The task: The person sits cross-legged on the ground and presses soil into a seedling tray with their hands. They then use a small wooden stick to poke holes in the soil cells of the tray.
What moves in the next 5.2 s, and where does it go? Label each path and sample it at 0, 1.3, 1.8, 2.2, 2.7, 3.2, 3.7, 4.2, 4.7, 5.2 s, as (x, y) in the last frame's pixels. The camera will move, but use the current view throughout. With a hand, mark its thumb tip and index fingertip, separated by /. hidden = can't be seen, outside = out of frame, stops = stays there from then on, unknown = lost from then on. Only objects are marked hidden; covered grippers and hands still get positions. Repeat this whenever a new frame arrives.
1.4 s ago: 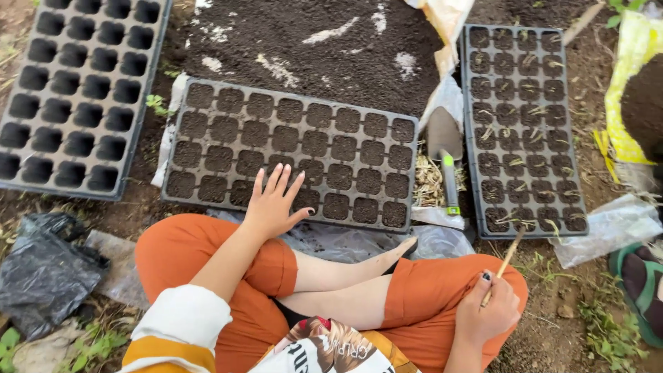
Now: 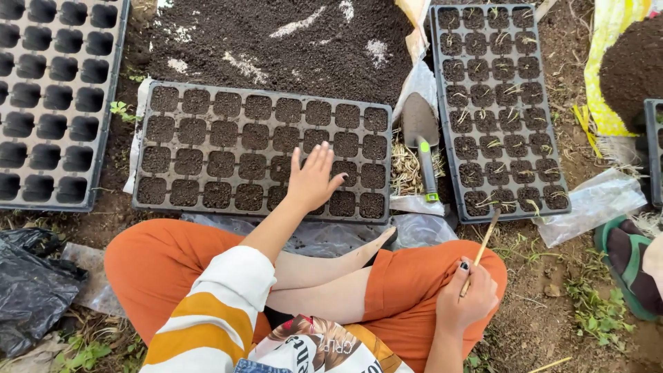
small wooden stick: (481, 253) (301, 183) (284, 170) (282, 171) (310, 168) (263, 161) (237, 158) (215, 153) (195, 151) (196, 153)
left hand: (345, 174)/(332, 148) (216, 184)/(195, 160) (202, 174)/(184, 161) (200, 173)/(184, 161) (200, 174)/(182, 162) (198, 172)/(181, 162) (199, 173)/(180, 163) (186, 172)/(166, 162) (184, 172)/(156, 163) (179, 172)/(153, 164)
right hand: (468, 264)/(463, 258) (310, 203)/(301, 192) (294, 187)/(284, 181) (290, 189)/(280, 183) (318, 185)/(309, 175) (274, 174)/(263, 163) (252, 172)/(243, 164) (229, 171)/(218, 163) (206, 164)/(197, 157) (207, 165)/(198, 158)

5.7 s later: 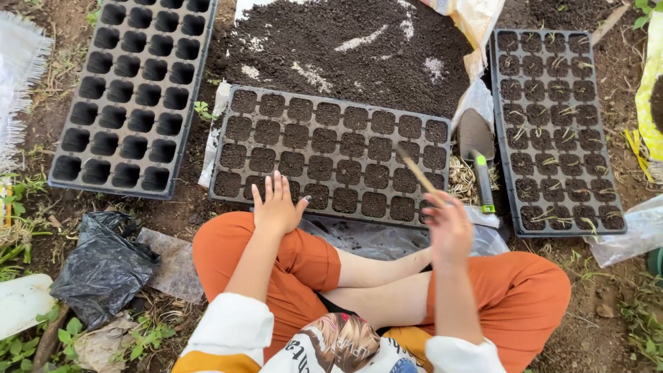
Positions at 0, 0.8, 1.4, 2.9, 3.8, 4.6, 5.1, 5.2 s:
small wooden stick: (423, 179) (515, 203) (511, 205) (510, 205) (507, 209) stops
left hand: (307, 198)/(283, 180) (319, 210)/(291, 191) (342, 214)/(319, 192) (334, 173)/(334, 171) (370, 184)/(374, 183) (448, 232)/(454, 226) (456, 244)/(460, 238) (457, 246)/(461, 241)
right hand: (445, 205)/(440, 193) (540, 240)/(534, 228) (536, 242)/(530, 230) (535, 241)/(529, 229) (533, 241)/(525, 229) (527, 239)/(519, 226) stops

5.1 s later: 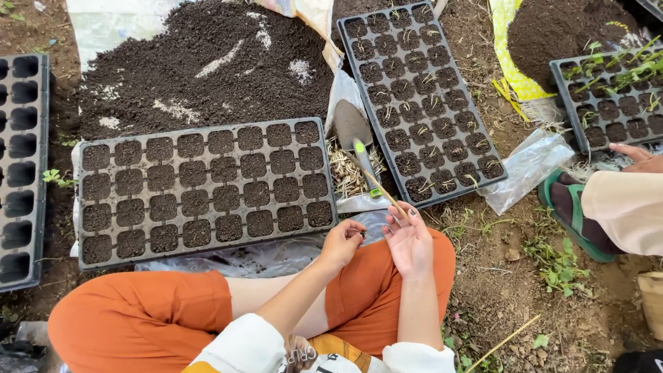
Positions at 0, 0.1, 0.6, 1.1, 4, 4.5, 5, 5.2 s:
left hand: (361, 236)/(365, 229) (362, 239)/(366, 232) (361, 226)/(366, 218) (364, 227)/(375, 217) (341, 242)/(328, 206) (342, 240)/(323, 203) (337, 244)/(321, 209) (323, 244)/(297, 215)

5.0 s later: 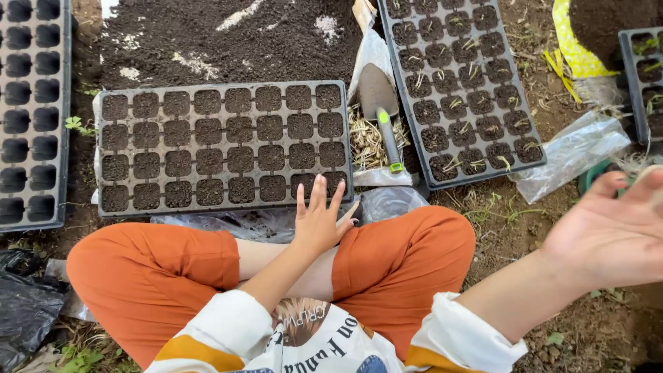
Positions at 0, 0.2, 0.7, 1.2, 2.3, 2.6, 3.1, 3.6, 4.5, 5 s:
small wooden stick: hidden hidden (355, 187) (371, 183) (444, 167) (510, 148) (443, 146) (431, 174) (424, 167) (437, 164)
left hand: (353, 219)/(340, 181) (339, 217)/(316, 186) (327, 220)/(308, 191) (309, 223)/(286, 196) (312, 213)/(291, 185) (326, 215)/(306, 185) (330, 208)/(307, 177) (344, 211)/(321, 177) (358, 208)/(339, 176) (360, 211)/(341, 180)

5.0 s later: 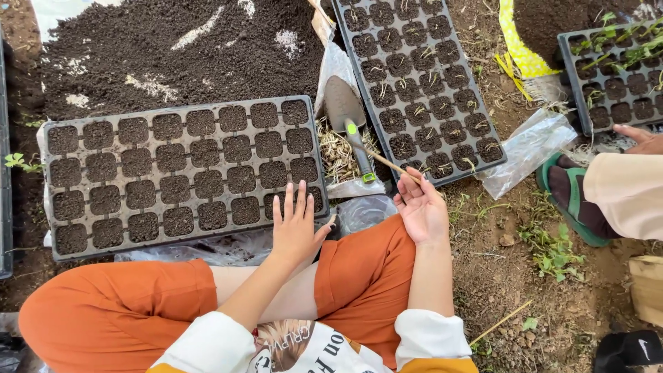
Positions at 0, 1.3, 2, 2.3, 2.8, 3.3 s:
small wooden stick: (402, 172) (385, 161) (384, 160) (385, 160) (399, 172) (301, 208)
left hand: (331, 225)/(310, 196) (320, 201)/(298, 175) (307, 212)/(282, 186) (302, 210)/(278, 185) (301, 219)/(277, 195) (260, 250)/(234, 223)
right hand: (424, 179)/(410, 170) (423, 177)/(410, 168) (423, 177)/(410, 168) (423, 176)/(410, 167) (421, 177)/(406, 169) (317, 219)/(304, 211)

